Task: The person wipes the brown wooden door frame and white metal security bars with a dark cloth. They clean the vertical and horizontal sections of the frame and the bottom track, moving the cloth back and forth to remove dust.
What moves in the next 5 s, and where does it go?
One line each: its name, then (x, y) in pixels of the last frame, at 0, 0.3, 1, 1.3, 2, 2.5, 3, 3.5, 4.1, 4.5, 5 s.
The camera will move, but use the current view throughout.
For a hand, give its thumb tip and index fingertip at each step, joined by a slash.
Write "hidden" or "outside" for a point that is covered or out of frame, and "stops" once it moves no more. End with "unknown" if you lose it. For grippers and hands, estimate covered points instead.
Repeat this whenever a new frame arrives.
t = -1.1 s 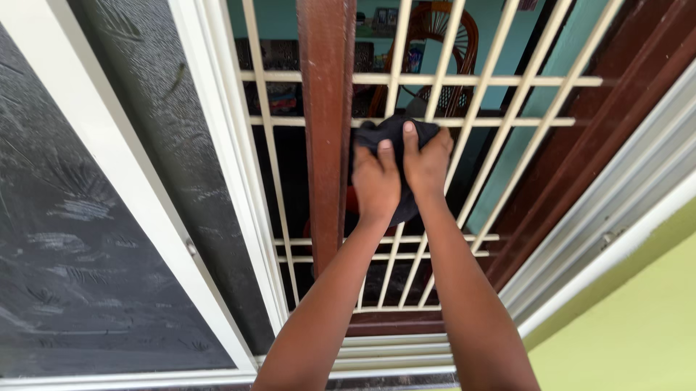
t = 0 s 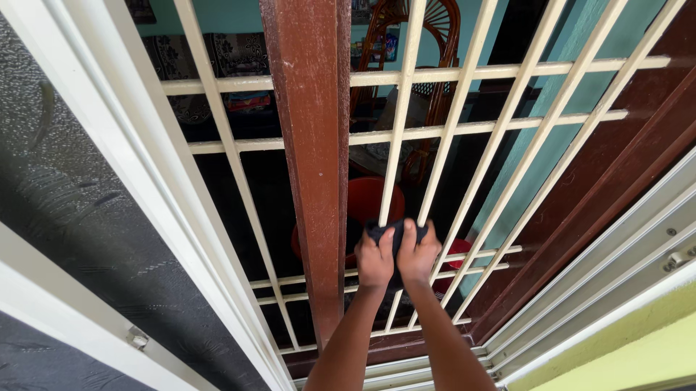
dark cloth: (396, 236) (394, 249) (316, 190) (320, 207) (326, 296) (332, 297) (338, 307) (366, 342) (386, 278) (404, 332) (411, 273)
left hand: (389, 229)/(385, 229) (394, 238)/(380, 240) (305, 179)/(275, 167) (316, 205)/(289, 176) (326, 301)/(300, 274) (327, 314)/(303, 291) (326, 329)/(341, 297) (351, 326)/(344, 317) (363, 318)/(371, 286) (389, 335)/(384, 337) (397, 295)/(398, 267)
right hand: (408, 220)/(412, 231) (403, 237)/(416, 239) (311, 162)/(363, 138) (324, 199)/(349, 153) (328, 302)/(351, 274) (351, 297)/(364, 270) (347, 304)/(353, 280) (389, 319)/(398, 303) (392, 304)/(387, 279) (424, 324)/(417, 302) (417, 291)/(421, 264)

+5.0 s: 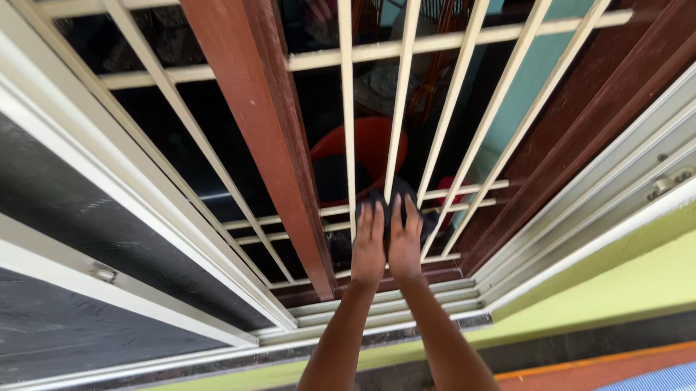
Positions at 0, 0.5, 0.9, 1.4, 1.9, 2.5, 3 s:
dark cloth: (388, 212) (432, 231) (414, 201) (441, 263) (463, 219) (485, 190) (539, 171)
left hand: (375, 233)/(376, 206) (411, 222)/(409, 205) (419, 226)/(428, 196) (425, 261)/(428, 236) (437, 237)/(449, 212) (474, 211)/(477, 187) (497, 206)/(500, 196)
right hand: (393, 229)/(397, 203) (456, 223)/(458, 218) (424, 206)/(430, 192) (452, 251)/(452, 237) (455, 223)/(466, 205) (490, 204)/(508, 181) (562, 153)/(572, 130)

